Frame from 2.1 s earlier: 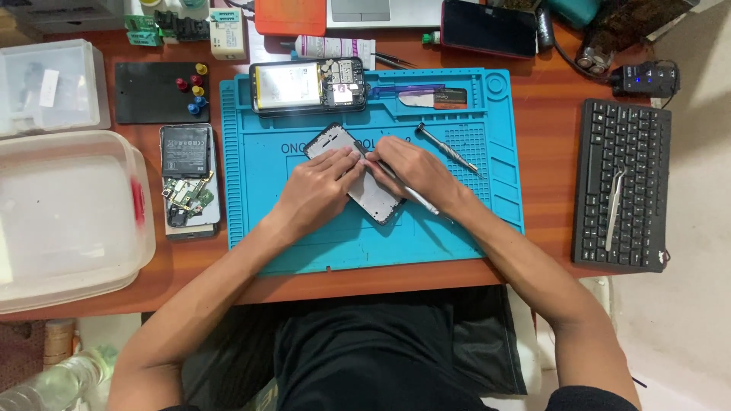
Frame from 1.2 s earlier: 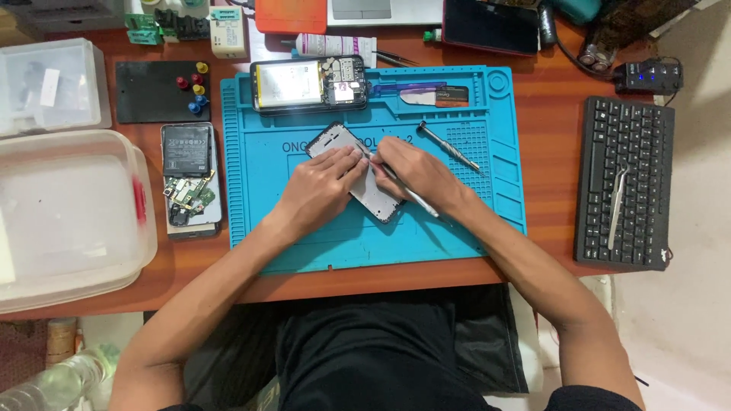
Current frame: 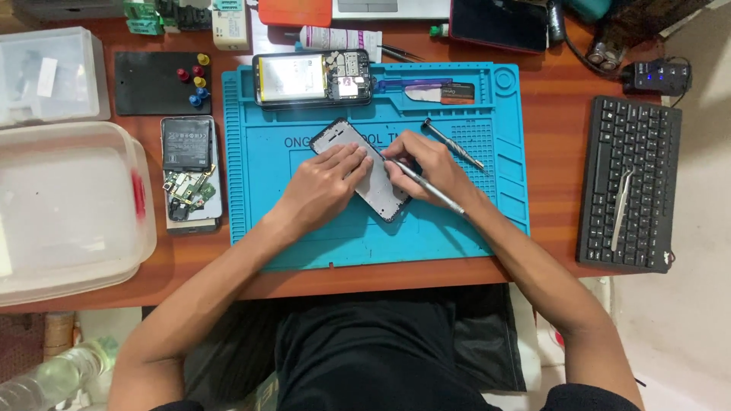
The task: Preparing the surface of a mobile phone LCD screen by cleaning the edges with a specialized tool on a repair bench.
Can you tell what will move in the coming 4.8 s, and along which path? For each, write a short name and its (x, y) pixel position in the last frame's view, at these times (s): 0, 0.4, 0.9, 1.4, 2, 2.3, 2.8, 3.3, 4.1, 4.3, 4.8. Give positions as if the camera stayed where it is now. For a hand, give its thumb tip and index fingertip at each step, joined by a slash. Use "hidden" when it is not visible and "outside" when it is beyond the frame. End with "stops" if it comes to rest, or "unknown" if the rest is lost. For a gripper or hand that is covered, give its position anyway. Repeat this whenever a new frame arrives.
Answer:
grey phone screen frame with black edges: (360, 170) (360, 170) (361, 170) (362, 171) (362, 170) (363, 172) (370, 182) (370, 181) (384, 189) (383, 190) (389, 197)
silver precision scraper knife: (425, 185) (426, 185) (410, 177) (411, 179) (409, 175) (414, 178) (414, 183) (422, 188) (438, 157) (425, 166) (411, 173)
left hand: (356, 173)/(373, 163) (359, 171)/(372, 164) (358, 170)/(373, 163) (356, 171)/(373, 162) (357, 174)/(372, 163) (356, 175)/(373, 165) (365, 184)/(379, 174) (364, 184)/(378, 174) (389, 194)/(400, 190) (385, 188)/(398, 183) (370, 179)/(378, 183)
right hand: (388, 162)/(388, 157) (388, 163)/(389, 157) (378, 157)/(381, 155) (377, 156)/(384, 157) (374, 153)/(380, 152) (379, 157)/(385, 156) (378, 162)/(385, 161) (381, 169)/(392, 168) (385, 153)/(388, 149) (379, 153)/(379, 152) (386, 154)/(391, 159)

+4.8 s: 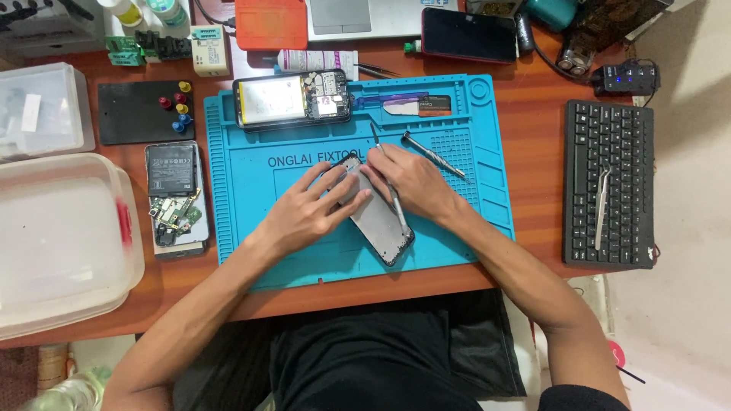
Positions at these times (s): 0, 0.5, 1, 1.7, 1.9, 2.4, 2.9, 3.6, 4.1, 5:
grey phone screen frame with black edges: (370, 210) (372, 211) (371, 211) (367, 207) (366, 205) (352, 196) (360, 200) stops
silver precision scraper knife: (392, 185) (389, 188) (388, 190) (407, 171) (400, 167) (413, 171) (416, 174) (408, 190) (406, 197) (404, 199)
left hand: (351, 193)/(359, 196) (353, 195)/(361, 195) (353, 196)/(360, 195) (346, 192)/(356, 194) (345, 190)/(357, 189) (327, 181)/(346, 174) (339, 190)/(353, 182) stops
right hand: (366, 168)/(371, 172) (365, 171)/(372, 173) (364, 172)/(374, 173) (381, 147)/(386, 151) (379, 149)/(384, 149) (380, 143)/(395, 159) (381, 150)/(377, 142) (370, 172)/(374, 168) (371, 178)/(376, 175) (370, 177)/(372, 175)

